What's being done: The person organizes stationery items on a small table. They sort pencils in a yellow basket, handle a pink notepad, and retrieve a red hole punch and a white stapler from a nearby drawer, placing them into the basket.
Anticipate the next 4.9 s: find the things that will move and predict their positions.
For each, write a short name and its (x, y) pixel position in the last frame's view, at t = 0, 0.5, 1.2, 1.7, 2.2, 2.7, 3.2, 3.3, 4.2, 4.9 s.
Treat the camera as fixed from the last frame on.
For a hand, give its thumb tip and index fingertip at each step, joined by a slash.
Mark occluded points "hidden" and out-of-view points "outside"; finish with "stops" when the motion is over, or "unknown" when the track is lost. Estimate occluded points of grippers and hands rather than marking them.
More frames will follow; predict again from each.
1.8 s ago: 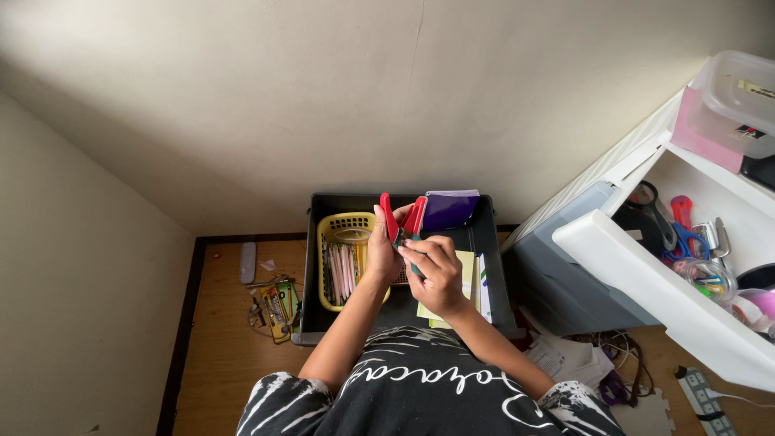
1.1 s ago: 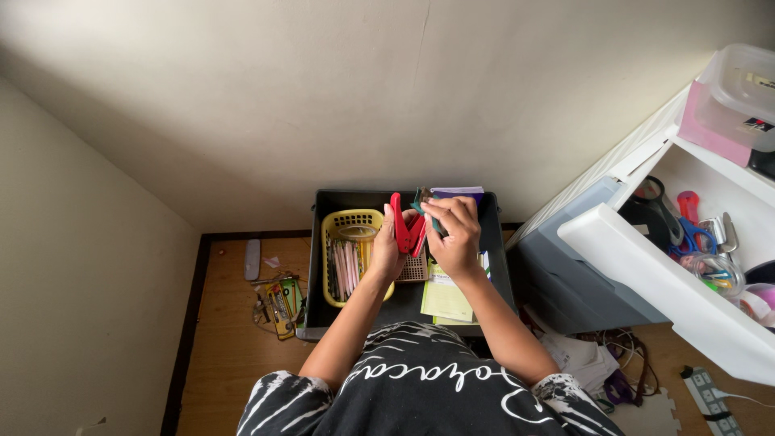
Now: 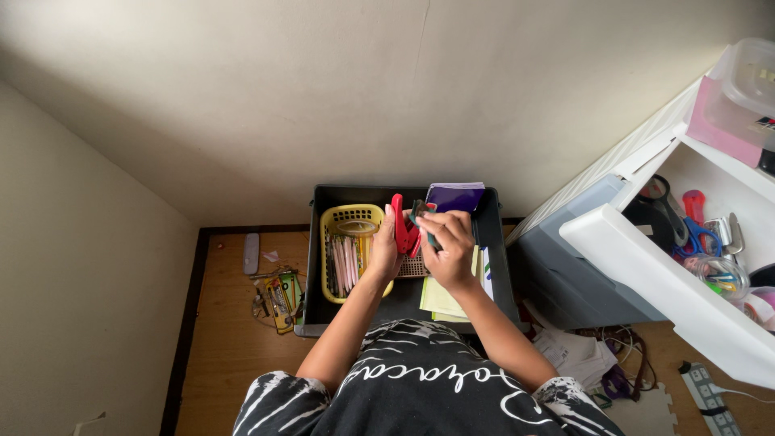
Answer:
red stapler: (404, 229) (411, 216) (412, 228) (409, 214) (417, 231) (398, 227) (361, 239) (358, 240) (372, 241) (378, 250)
green cleaning cloth: (424, 222) (410, 239) (421, 217) (416, 246) (440, 219) (475, 255) (501, 311) stops
left hand: (386, 208)/(421, 209) (389, 205)/(428, 207) (401, 210)/(422, 210) (390, 201)/(425, 202) (400, 210)/(425, 214) (383, 211)/(408, 213) (368, 242)/(367, 234) (367, 245)/(365, 237) (383, 237)/(381, 233) (386, 251)/(386, 242)
right hand: (423, 227)/(418, 218) (408, 242)/(407, 234) (420, 223)/(415, 209) (414, 249)/(407, 238) (437, 221)/(434, 211) (471, 233)/(471, 226) (502, 276)/(520, 270) (501, 280)/(517, 275) (502, 275)/(519, 265) (501, 274)/(520, 262)

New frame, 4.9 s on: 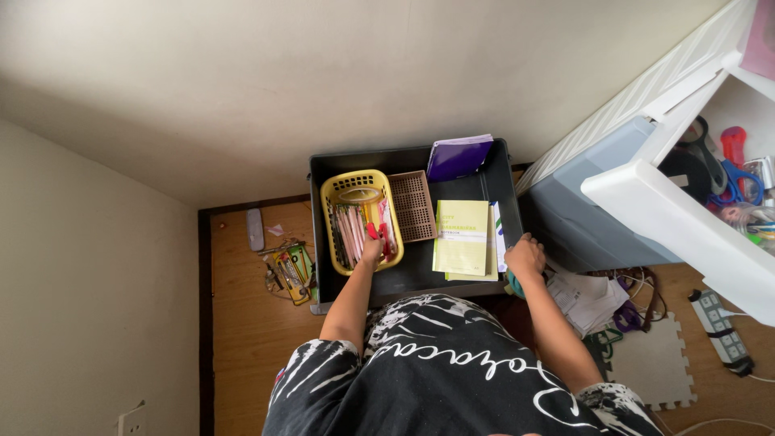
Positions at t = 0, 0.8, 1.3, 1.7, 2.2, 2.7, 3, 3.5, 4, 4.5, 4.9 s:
red stapler: (379, 236) (382, 241) (387, 246) (388, 245) (392, 246) (388, 253) (388, 253) hidden hidden hidden hidden
green cleaning cloth: (513, 282) (501, 269) (476, 259) (477, 260) (483, 265) (481, 264) (486, 256) (597, 227) (757, 258) outside outside
left hand: (387, 235)/(386, 224) (385, 236)/(378, 230) (392, 236)/(388, 250) (386, 225)/(389, 234) (391, 235)/(396, 234) (389, 215)/(382, 208) (427, 201)/(427, 187) (523, 185)/(541, 171) (644, 202)/(699, 197) (756, 200)/outside (763, 203)/outside
right hand: (511, 248)/(531, 233) (496, 239)/(511, 218) (466, 230)/(471, 216) (466, 231)/(472, 217) (470, 234)/(475, 222) (469, 230)/(473, 219) (477, 220)/(479, 209) (608, 221)/(614, 209) (765, 248)/outside outside outside

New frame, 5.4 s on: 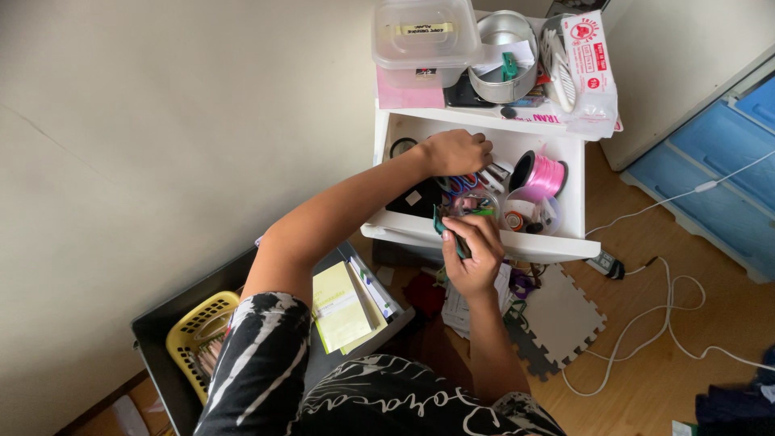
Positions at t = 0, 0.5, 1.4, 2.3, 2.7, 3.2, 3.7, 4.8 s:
green cleaning cloth: (451, 233) (449, 234) (357, 282) (138, 354) (126, 366) (59, 349) (67, 372) (76, 377)
white stapler: (493, 174) (499, 161) (264, 224) (158, 320) (116, 322) (147, 333) (121, 345) (122, 345)
left hand: (471, 162)/(476, 158) (460, 171)/(468, 156) (236, 237)/(253, 229) (120, 339)/(154, 307) (75, 342)/(96, 308) (111, 334)/(117, 311) (100, 355)/(96, 337) (100, 355)/(99, 334)
right hand: (448, 228)/(447, 219) (446, 230)/(446, 221) (358, 260)/(355, 251) (167, 360)/(131, 363) (167, 369)/(128, 385) (98, 354)/(57, 364) (108, 375)/(65, 390) (102, 373)/(63, 388)

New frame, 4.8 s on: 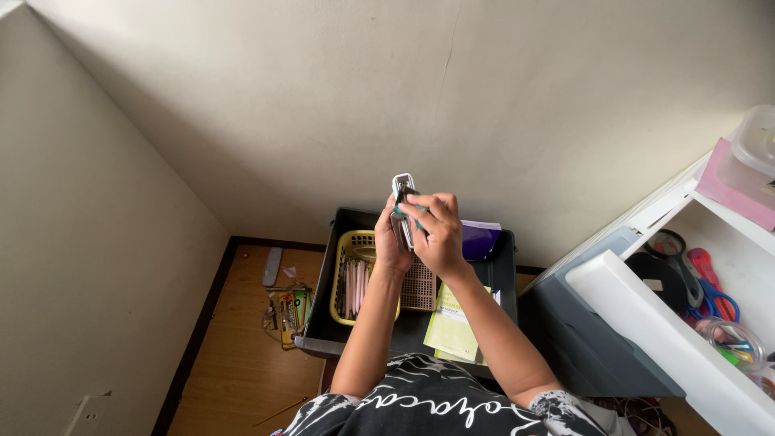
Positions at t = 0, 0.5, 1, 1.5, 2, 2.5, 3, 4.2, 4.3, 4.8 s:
green cleaning cloth: (406, 205) (402, 203) (395, 226) (400, 206) (400, 204) (394, 225) (394, 216) (392, 229) (392, 231) (408, 207)
right hand: (412, 215)/(401, 205) (409, 219)/(396, 207) (406, 248)/(394, 240) (411, 215)/(397, 206) (410, 224)/(393, 209) (402, 249)/(386, 241) (405, 234)/(389, 224) (400, 252)/(391, 243) (400, 253)/(390, 244) (402, 210)/(395, 203)

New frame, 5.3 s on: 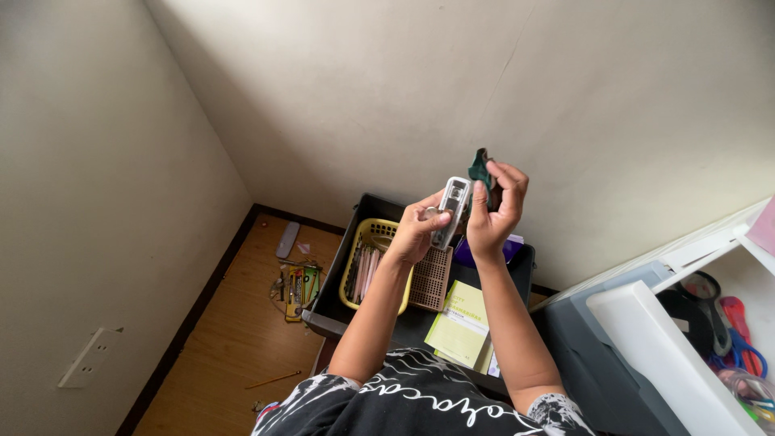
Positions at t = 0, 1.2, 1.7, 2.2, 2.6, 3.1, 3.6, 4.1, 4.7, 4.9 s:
green cleaning cloth: (482, 173) (418, 236) (450, 191) (425, 233) (422, 239) (446, 198) (437, 245) (423, 249) (466, 202) (470, 205)
white stapler: (451, 212) (420, 200) (433, 215) (420, 205) (417, 201) (432, 214) (427, 206) (419, 207) (440, 224) (442, 221)
left hand: (449, 217)/(458, 188) (410, 200)/(431, 186) (434, 216)/(439, 206) (416, 208)/(431, 196) (412, 203)/(426, 195) (433, 212)/(437, 206) (424, 207)/(426, 208) (413, 204)/(424, 187) (435, 214)/(452, 206) (430, 207)/(450, 201)
right hand: (479, 181)/(488, 167) (426, 251)/(420, 239) (451, 204)/(448, 190) (428, 247)/(423, 236) (424, 249)/(417, 239) (447, 208)/(445, 199) (430, 237)/(425, 229) (419, 258)/(413, 253) (467, 216)/(469, 205) (470, 212)/(475, 195)

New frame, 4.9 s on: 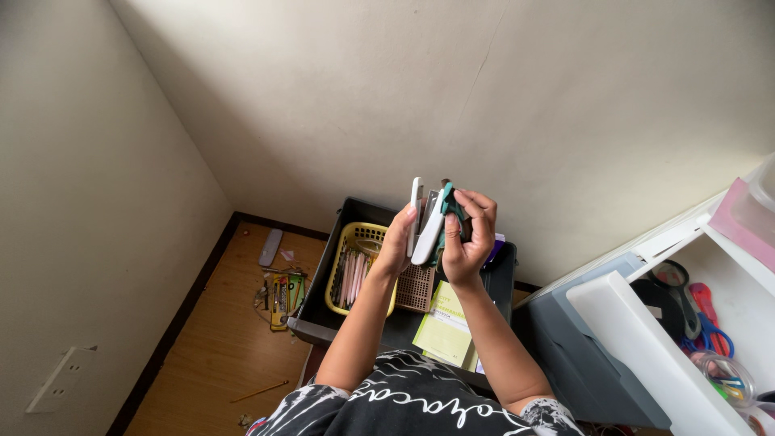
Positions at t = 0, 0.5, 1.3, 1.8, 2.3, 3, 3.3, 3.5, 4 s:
green cleaning cloth: (451, 206) (407, 248) (437, 207) (426, 213) (410, 244) (414, 237) (412, 226) (425, 207) (432, 191)
white stapler: (425, 223) (400, 208) (417, 219) (414, 216) (396, 213) (410, 217) (404, 219) (406, 220) (417, 227)
left hand: (413, 209)/(432, 202) (385, 200)/(404, 171) (415, 209)/(421, 171) (424, 217)/(425, 174) (395, 210)/(399, 174) (403, 212)/(420, 180) (395, 213)/(417, 181) (396, 215)/(417, 185) (411, 222)/(426, 197)
right hand: (451, 213)/(455, 195) (409, 254)/(409, 238) (438, 212)/(438, 197) (428, 224)/(428, 206) (413, 252)/(410, 236) (418, 243)/(415, 227) (418, 231)/(413, 218) (431, 213)/(427, 199) (436, 214)/(425, 191)

